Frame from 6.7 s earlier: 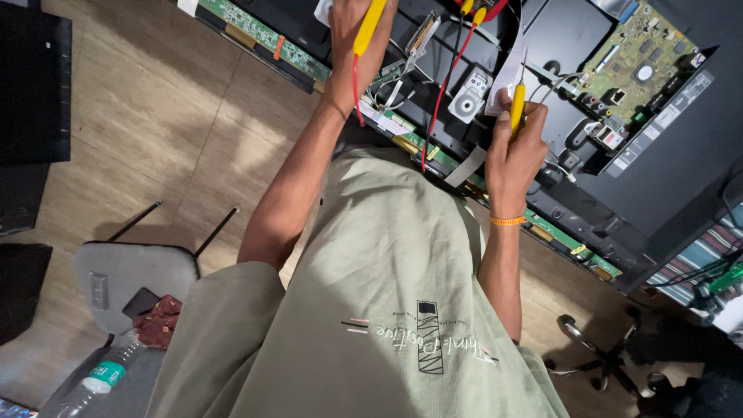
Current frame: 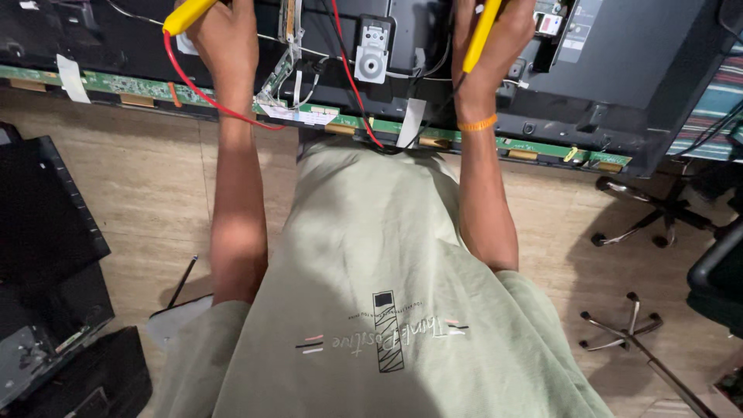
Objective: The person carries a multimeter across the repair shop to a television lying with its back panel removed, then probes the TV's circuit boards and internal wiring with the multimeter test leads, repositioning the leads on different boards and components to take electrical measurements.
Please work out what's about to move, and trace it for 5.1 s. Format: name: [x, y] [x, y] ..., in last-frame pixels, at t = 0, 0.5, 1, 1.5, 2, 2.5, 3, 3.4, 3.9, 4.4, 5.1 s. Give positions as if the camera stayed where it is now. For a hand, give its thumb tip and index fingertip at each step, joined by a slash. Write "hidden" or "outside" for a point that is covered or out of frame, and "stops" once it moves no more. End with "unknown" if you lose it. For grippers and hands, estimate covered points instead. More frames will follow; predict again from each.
yellow test probe with red lead: [188, 14] [218, 0] outside outside outside outside hidden hidden hidden hidden hidden
yellow test probe with black lead: [481, 35] [332, 37] [351, 37] [348, 55] [342, 59] [343, 69] [385, 77] [402, 74] stops
white and silver flat ribbon cable: hidden outside outside outside outside [345, 4] [354, 8] stops
right hand: outside [319, 18]/[317, 5] [328, 14]/[339, 1] [334, 26]/[343, 17] [334, 28]/[342, 25] [328, 44]/[334, 31] [345, 58]/[360, 40] [365, 62]/[363, 46] [368, 58]/[363, 46] [368, 58]/[366, 51] [372, 61]/[368, 51]

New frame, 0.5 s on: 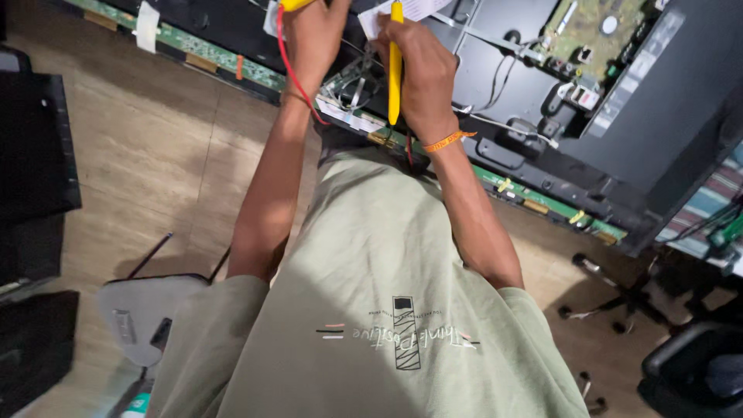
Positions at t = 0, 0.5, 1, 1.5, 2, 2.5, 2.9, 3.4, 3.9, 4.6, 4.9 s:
yellow test probe with red lead: [295, 3] outside outside outside outside hidden hidden hidden hidden hidden hidden
yellow test probe with black lead: [395, 64] [409, 69] [400, 83] [395, 85] [395, 93] [433, 110] [448, 112] stops
white and silver flat ribbon cable: [401, 14] [421, 5] [423, 25] [424, 33] [412, 39] [417, 45] stops
right hand: [387, 44]/[392, 33] [394, 43]/[410, 35] [394, 55]/[406, 49] [394, 57]/[404, 56] [388, 69]/[398, 59] [403, 84]/[417, 73] [416, 93]/[418, 79] [419, 90]/[418, 79] [419, 90]/[419, 84] stops

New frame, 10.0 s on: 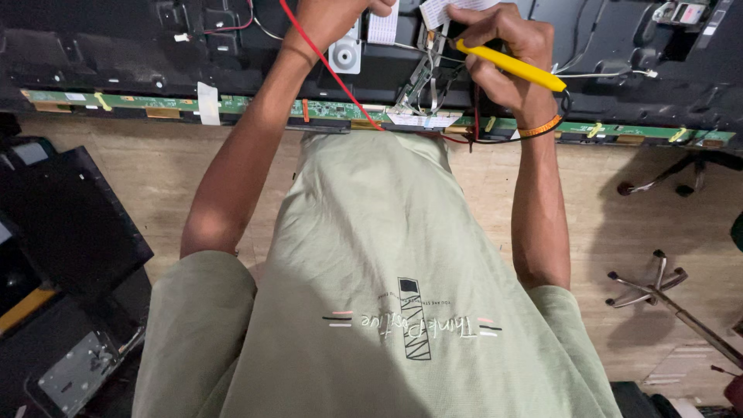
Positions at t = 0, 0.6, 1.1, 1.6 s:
yellow test probe with red lead: hidden [349, 80] [410, 82] [422, 65]
yellow test probe with black lead: [511, 65] [536, 101] [487, 72] [468, 55]
white and silver flat ribbon cable: [441, 9] outside stops
left hand: [388, 4]/[387, 5] [395, 19]/outside [408, 22]/outside [400, 26]/outside
right hand: [474, 52]/[473, 43] [527, 60]/[540, 48] [493, 66]/[523, 14] [465, 55]/[490, 1]

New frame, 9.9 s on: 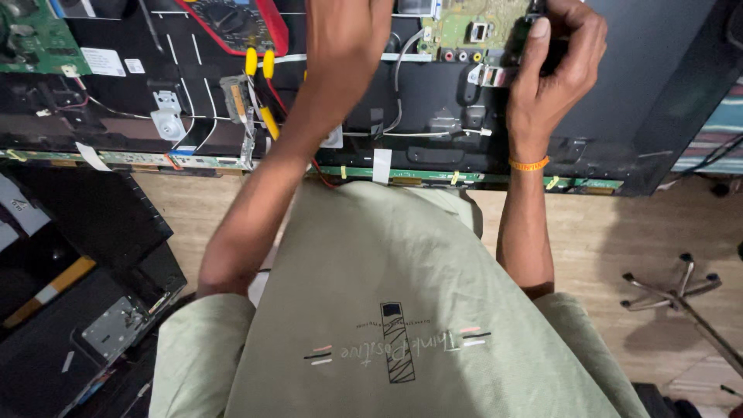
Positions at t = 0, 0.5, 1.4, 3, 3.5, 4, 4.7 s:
right hand: [540, 21]/[551, 13] [546, 9]/outside [539, 2]/outside unknown

